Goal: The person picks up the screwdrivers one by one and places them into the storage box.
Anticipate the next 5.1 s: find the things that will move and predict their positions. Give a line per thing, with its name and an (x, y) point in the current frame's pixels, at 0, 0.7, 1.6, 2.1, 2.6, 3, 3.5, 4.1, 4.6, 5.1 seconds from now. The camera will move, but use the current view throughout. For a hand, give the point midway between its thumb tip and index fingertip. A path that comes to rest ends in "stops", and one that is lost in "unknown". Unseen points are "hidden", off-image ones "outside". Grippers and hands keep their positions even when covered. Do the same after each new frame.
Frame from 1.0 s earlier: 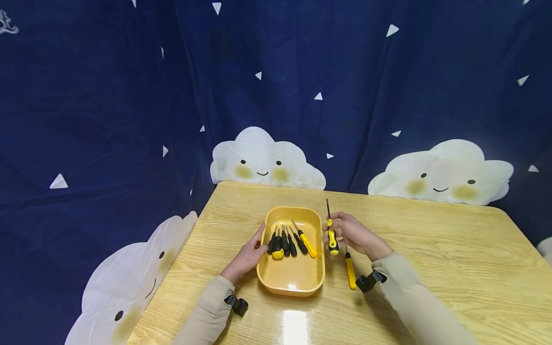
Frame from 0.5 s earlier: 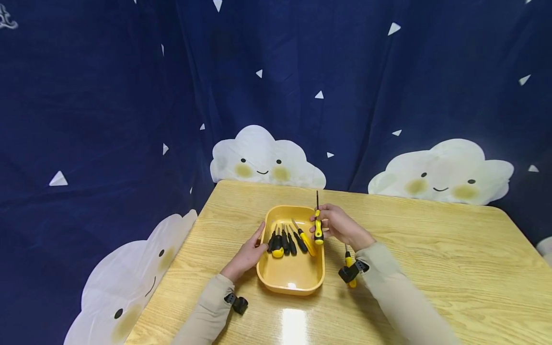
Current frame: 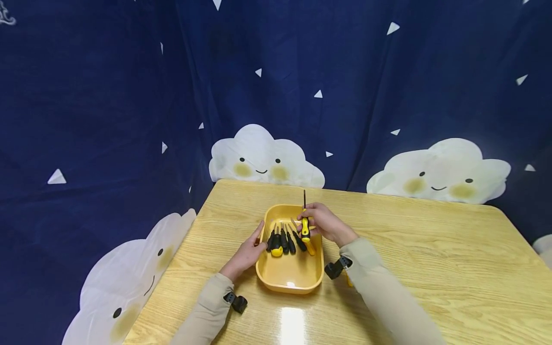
black-and-yellow screwdriver with dark shaft: (305, 224) (292, 225) (291, 237) (292, 241) (292, 244) (292, 245) (291, 248) stops
right hand: (304, 211) (291, 212) (289, 226) (290, 227) (292, 229) (292, 230) (294, 231) (293, 221) (302, 216) (323, 215)

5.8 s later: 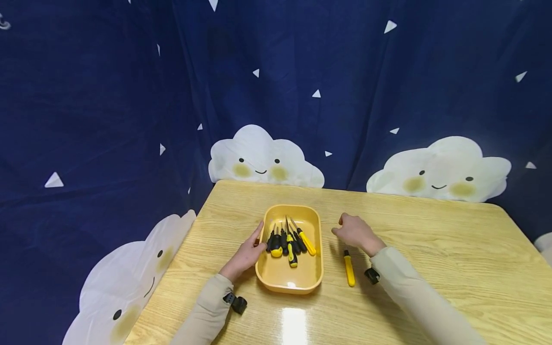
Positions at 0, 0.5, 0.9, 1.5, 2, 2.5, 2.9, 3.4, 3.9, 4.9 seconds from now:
yellow-handled screwdriver with black collar: (348, 264) (348, 264) (348, 261) (349, 262) (352, 261) (350, 261) (345, 259) (342, 256) (334, 249) (317, 233)
right hand: (339, 228) (344, 244) (345, 251) (349, 255) (350, 255) (348, 255) (342, 251) (339, 246) (334, 238) (317, 223)

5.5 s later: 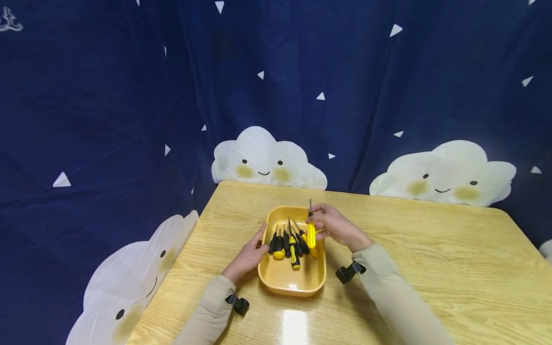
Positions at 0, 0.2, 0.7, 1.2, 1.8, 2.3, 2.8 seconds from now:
yellow-handled screwdriver with black collar: (311, 227) (307, 224) (297, 221) (291, 224) (288, 233) (290, 235) (292, 240)
right hand: (310, 216) (307, 213) (299, 209) (293, 213) (289, 221) (290, 225) (292, 228)

